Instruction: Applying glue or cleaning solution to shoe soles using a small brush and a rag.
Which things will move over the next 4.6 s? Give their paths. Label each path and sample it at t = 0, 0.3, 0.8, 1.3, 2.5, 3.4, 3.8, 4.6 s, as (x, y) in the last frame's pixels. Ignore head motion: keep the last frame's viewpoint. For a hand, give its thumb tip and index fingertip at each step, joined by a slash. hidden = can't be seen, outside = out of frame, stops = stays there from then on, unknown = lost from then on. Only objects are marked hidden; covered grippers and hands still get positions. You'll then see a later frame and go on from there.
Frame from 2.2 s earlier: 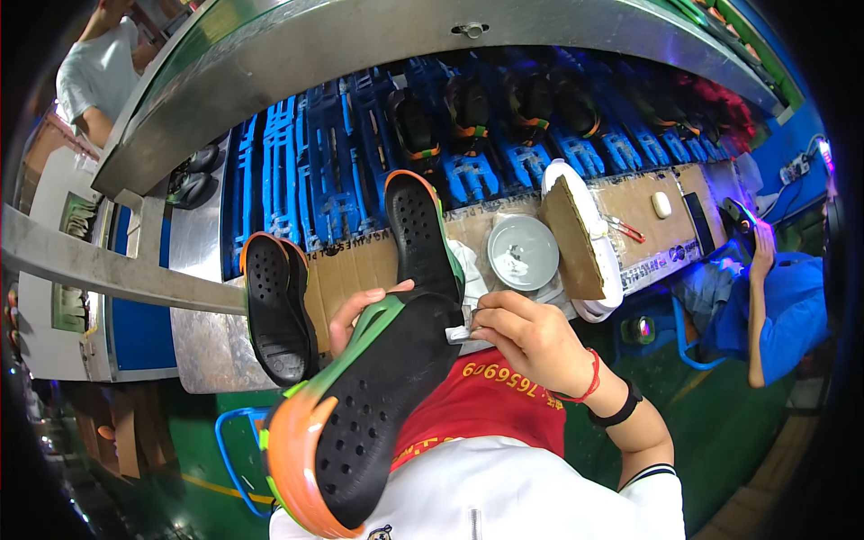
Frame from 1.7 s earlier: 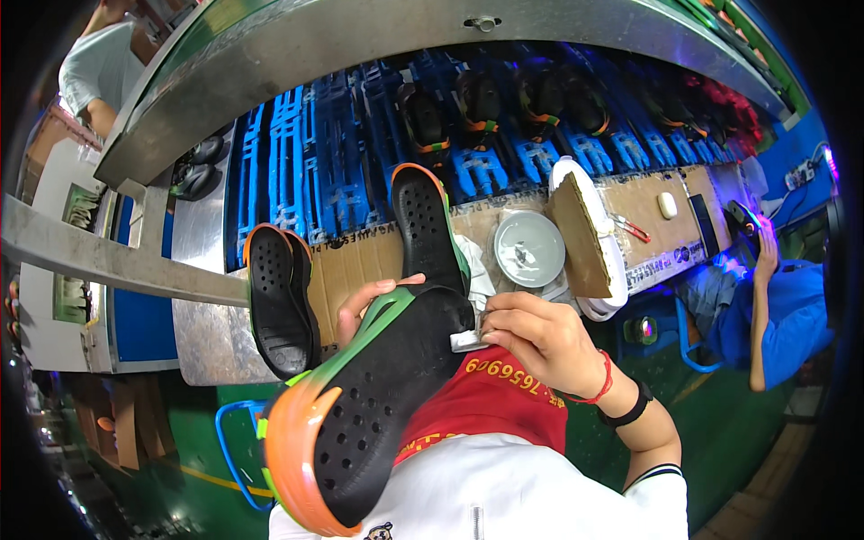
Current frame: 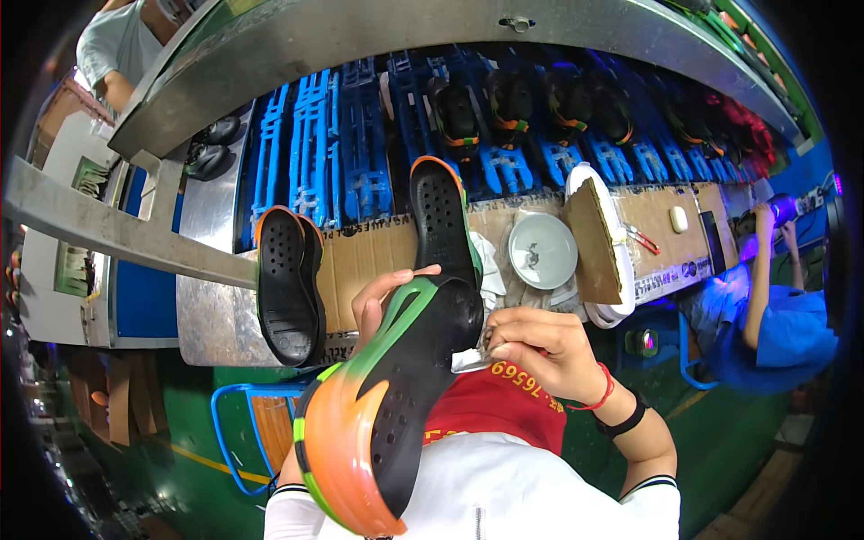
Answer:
small metal clip with white swab: (473, 358) (492, 298) (482, 293) (488, 311) (634, 309) (607, 313) (585, 318) (501, 351)
black sole with orange-green trim: (389, 391) (398, 250) (428, 257) (433, 245) outside stops
black sole with orange-green trim: hidden hidden hidden outside outside outside (405, 350) (429, 403)
left hand: (385, 301)/(409, 272) (449, 386)/(377, 255) (457, 394)/(394, 254) (461, 387)/(399, 252) outside outside (437, 316)/(452, 255) (405, 361)/(436, 305)
right hand: (499, 351)/(497, 341) (520, 300)/(521, 287) (502, 305)/(508, 292) (511, 320)/(514, 306) (644, 311)/(643, 310) (625, 318)/(624, 314) (606, 321)/(607, 315) (529, 343)/(530, 331)

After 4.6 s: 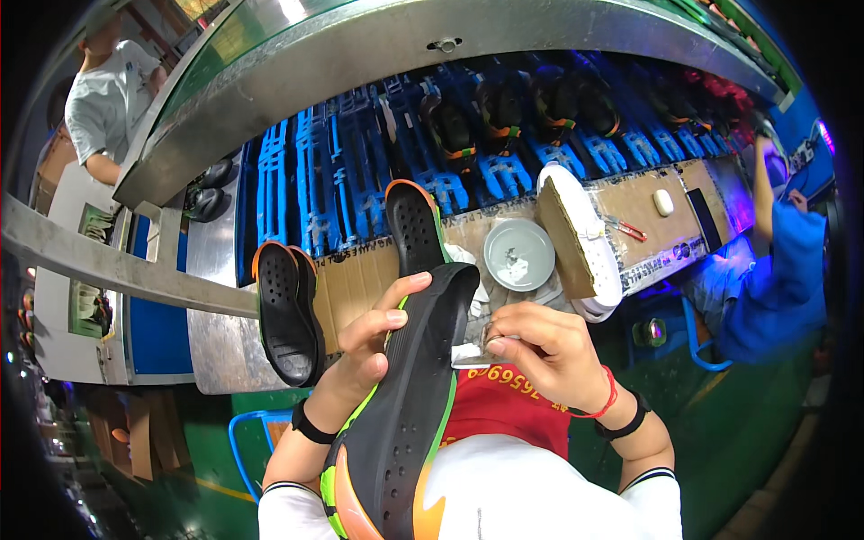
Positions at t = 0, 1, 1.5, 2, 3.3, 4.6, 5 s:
small metal clip with white swab: (471, 354) (472, 354) (627, 319) (517, 319) (472, 307) (446, 302) (451, 312)
black sole with orange-green trim: (402, 405) (410, 387) outside outside stops
black sole with orange-green trim: (286, 313) (286, 313) (286, 313) (289, 307) (342, 273) (372, 277) (372, 276)
left hand: (374, 367)/(400, 315) (392, 328)/(408, 291) outside (294, 306)/(263, 295) (428, 376)/(392, 304) (433, 415)/(351, 287) (431, 412)/(358, 292)
right hand: (498, 344)/(498, 332) (503, 343)/(502, 334) (647, 313)/(640, 308) (539, 323)/(542, 319) (498, 301)/(500, 290) (474, 308)/(470, 294) (478, 318)/(475, 304)

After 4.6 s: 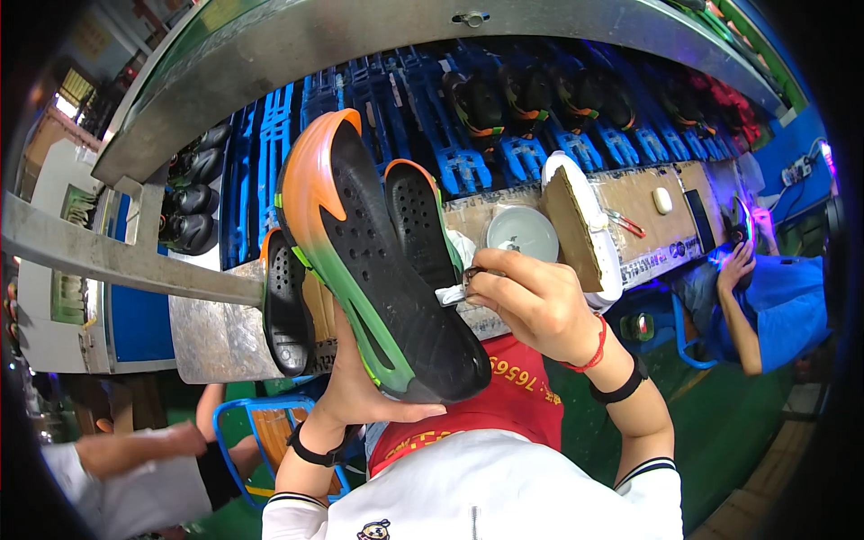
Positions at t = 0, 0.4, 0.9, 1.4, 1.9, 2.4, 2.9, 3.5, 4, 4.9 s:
small metal clip with white swab: (455, 292) (461, 303) (478, 342) (470, 328) (468, 317) (458, 324) (450, 345) (454, 352) (606, 301) (518, 255)
black sole with orange-green trim: (378, 263) (377, 262) (371, 260) (369, 260) (374, 266) (351, 396) (371, 406) (395, 372) outside outside
left hand: (437, 411)/(350, 273) (434, 407)/(357, 278) (438, 399)/(343, 274) (441, 401)/(346, 274) (438, 409)/(350, 279) (341, 320)/(370, 286) (309, 355)/(359, 324) (382, 323)/(387, 287) outside (387, 277)/(383, 280)
right hand: (483, 299)/(482, 284) (488, 310)/(488, 296) (507, 347)/(499, 330) (503, 341)/(494, 326) (499, 325)/(494, 311) (492, 314)/(492, 302) (471, 340)/(472, 333) (484, 340)/(482, 329) (629, 304)/(622, 302) (525, 262)/(531, 260)

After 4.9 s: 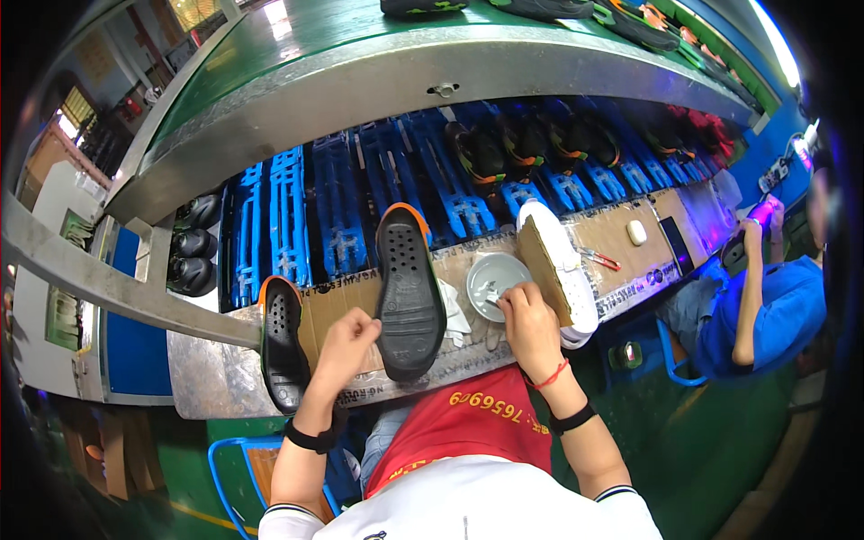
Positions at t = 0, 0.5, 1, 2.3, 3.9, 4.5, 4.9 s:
small metal clip with white swab: (495, 297) (493, 297) (455, 339) (463, 341) (450, 380) (459, 354) (445, 340)
black sole with orange-green trim: (408, 293) (384, 291) (348, 377) (352, 417) (372, 429) (364, 339) (389, 302)
left hand: (376, 322)/(372, 324) (349, 325)/(398, 309) (425, 400)/(396, 304) (337, 334)/(386, 322) (341, 339)/(384, 327) (439, 396)/(397, 313) (422, 415)/(364, 303)
right hand: (503, 303)/(508, 301) (500, 298)/(506, 296) (474, 347)/(476, 336) (491, 353)/(483, 338) (471, 377)/(470, 365) (485, 346)/(481, 343) (467, 340)/(469, 329)

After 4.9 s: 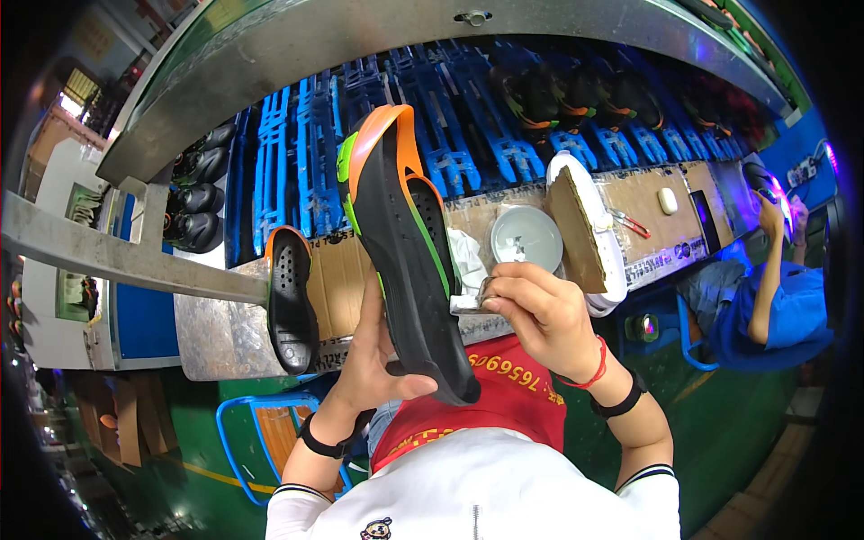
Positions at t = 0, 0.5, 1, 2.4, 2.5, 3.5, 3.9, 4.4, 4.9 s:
small metal clip with white swab: (468, 302) (466, 302) (470, 297) (539, 303) (534, 302) (515, 253) (511, 260) (472, 314) (466, 316)
black sole with orange-green trim: (290, 300) (290, 300) (290, 300) (290, 300) (290, 300) (316, 269) (337, 267) (348, 332) (343, 272)
left hand: (439, 388)/(377, 258) (433, 388)/(383, 260) (431, 389)/(386, 259) (354, 281)/(326, 237) (330, 287)/(300, 253) (291, 318)/(325, 262) (418, 363)/(390, 297) (454, 375)/(435, 301) (445, 401)/(407, 308)
right hand: (493, 303)/(495, 291) (491, 310)/(496, 294) (494, 305)/(499, 290) (568, 305)/(565, 299) (562, 305)/(559, 300) (522, 255)/(531, 252) (532, 265)/(539, 261) (495, 318)/(494, 304) (494, 324)/(490, 308)

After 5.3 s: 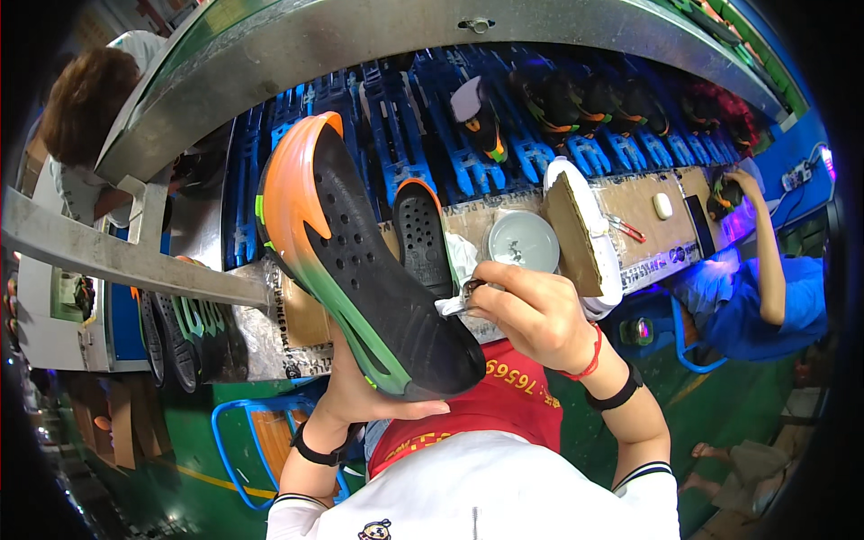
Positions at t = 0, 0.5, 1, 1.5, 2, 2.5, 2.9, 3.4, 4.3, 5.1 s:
small metal clip with white swab: (455, 302) (464, 316) (473, 333) (452, 355) (448, 370) (533, 303) (597, 305) (516, 291) (521, 258) (470, 321)
black sole with orange-green trim: (365, 267) (359, 268) (356, 397) (381, 410) (387, 406) (431, 262) outside outside outside hidden
black sole with orange-green trim: (421, 236) (421, 236) (421, 236) (421, 236) (421, 236) (421, 236) (421, 236) (421, 236) (362, 278) (388, 399)
left hand: (442, 410)/(376, 292) (439, 408)/(394, 305) (305, 331)/(375, 300) (320, 360)/(378, 323) (356, 347)/(385, 315) (456, 331)/(436, 254) outside (403, 314)/(379, 279) (446, 358)/(396, 270) (376, 301)/(402, 286)
right hand: (483, 312)/(483, 296) (491, 324)/(496, 309) (494, 330)/(495, 321) (472, 350)/(472, 340) (471, 364)/(468, 352) (566, 306)/(563, 299) (618, 307)/(614, 305) (533, 298)/(537, 293) (538, 258)/(541, 256) (491, 327)/(492, 316)

